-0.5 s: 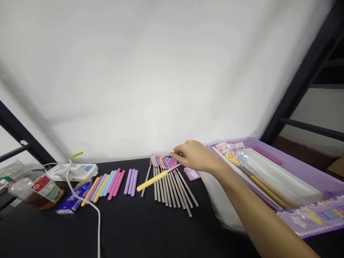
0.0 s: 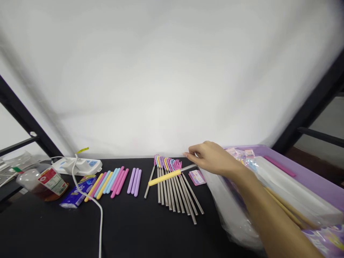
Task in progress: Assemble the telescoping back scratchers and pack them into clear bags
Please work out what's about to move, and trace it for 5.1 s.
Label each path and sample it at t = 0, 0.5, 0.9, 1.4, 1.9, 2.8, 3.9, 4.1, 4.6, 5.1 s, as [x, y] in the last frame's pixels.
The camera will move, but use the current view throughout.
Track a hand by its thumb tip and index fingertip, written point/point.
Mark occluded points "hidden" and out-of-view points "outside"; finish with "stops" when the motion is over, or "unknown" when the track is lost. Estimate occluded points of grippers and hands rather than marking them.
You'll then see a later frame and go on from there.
yellow telescoping back scratcher: [182, 170] [181, 166] [176, 157] [172, 161] [164, 158] [162, 163] [151, 151] [155, 156] [158, 159] [164, 163]
right hand: [184, 153]/[199, 162] [186, 152]/[199, 160] [182, 150]/[198, 159] [174, 153]/[184, 165] [188, 148]/[201, 164] [209, 142]/[221, 154] [187, 144]/[194, 160] [179, 147]/[185, 161] [179, 145]/[188, 161] [169, 151]/[175, 167]

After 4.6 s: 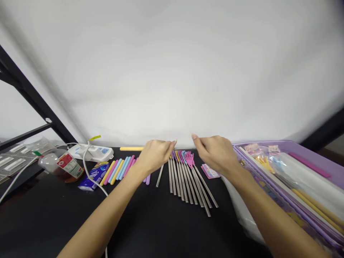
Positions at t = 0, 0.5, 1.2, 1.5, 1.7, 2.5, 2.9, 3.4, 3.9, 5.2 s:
yellow telescoping back scratcher: [172, 149] [178, 154] [171, 144] [158, 144] [156, 139] [154, 144] [156, 144] [174, 142] [181, 149] [182, 155]
left hand: [172, 141]/[164, 152] [177, 148]/[169, 157] [163, 146]/[155, 146] [161, 141]/[155, 145] [147, 135]/[142, 140] [162, 143]/[159, 147] [168, 144]/[165, 147] [158, 140]/[157, 144] [169, 149]/[166, 152] [182, 158]/[179, 154]
right hand: [196, 136]/[204, 153] [184, 142]/[189, 159] [207, 138]/[217, 153] [214, 139]/[227, 151] [220, 137]/[235, 148] [221, 143]/[234, 147] [210, 142]/[221, 148] [207, 136]/[217, 149] [196, 139]/[201, 155] [238, 181]/[235, 173]

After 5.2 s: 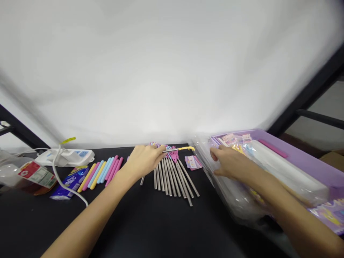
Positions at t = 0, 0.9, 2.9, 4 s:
yellow telescoping back scratcher: [165, 151] [171, 153] [197, 141] [163, 154]
clear plastic bag: hidden [214, 159] [133, 134] [135, 150]
left hand: [165, 154]/[163, 150] [172, 155]/[169, 155] [154, 135]/[144, 126] [155, 155]/[156, 147]
right hand: [217, 170]/[214, 163] [220, 151]/[216, 147] [208, 136]/[213, 138] [191, 149]/[188, 147]

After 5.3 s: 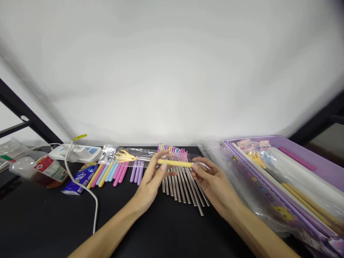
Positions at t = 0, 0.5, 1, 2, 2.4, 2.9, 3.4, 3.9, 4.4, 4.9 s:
yellow telescoping back scratcher: [154, 161] [155, 162] [150, 160] [161, 161] [184, 158] [194, 152] [202, 140] [204, 142] [207, 143] [214, 140]
clear plastic bag: [150, 158] [151, 160] [148, 158] [160, 158] [187, 155] [200, 147] [212, 138] [214, 138] [220, 137] [221, 137]
left hand: [165, 163]/[168, 152] [167, 165]/[173, 158] [162, 159]/[164, 156] [175, 169]/[159, 142] [188, 168]/[184, 137] [171, 152]/[172, 154] [168, 154]/[170, 158] [172, 156]/[172, 164] [175, 157]/[181, 163] [178, 159]/[183, 168]
right hand: [193, 164]/[194, 161] [191, 167]/[190, 164] [189, 171]/[191, 157] [184, 191]/[188, 175] [211, 121]/[200, 127] [217, 116]/[209, 134] [235, 110]/[226, 129] [240, 109]/[228, 128] [248, 107]/[229, 128] [251, 105]/[235, 125]

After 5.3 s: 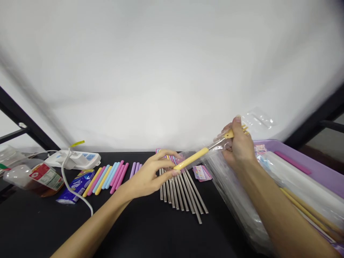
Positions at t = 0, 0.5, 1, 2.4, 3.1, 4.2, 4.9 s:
yellow telescoping back scratcher: [211, 147] [222, 164] [219, 163] [220, 166] [204, 150] [196, 145] [185, 151]
clear plastic bag: [218, 143] [226, 156] [221, 157] [223, 159] [207, 147] [196, 147] [185, 151]
left hand: [179, 172]/[180, 178] [206, 181]/[207, 170] [223, 177]/[213, 179] [223, 179]/[216, 180] [180, 181]/[184, 148] [184, 167]/[186, 164] [186, 181]/[186, 174]
right hand: [238, 111]/[229, 131] [210, 136]/[226, 152] [206, 142]/[212, 153] [208, 139]/[220, 153] [221, 115]/[217, 131] [196, 133]/[197, 126] [191, 133]/[189, 129]

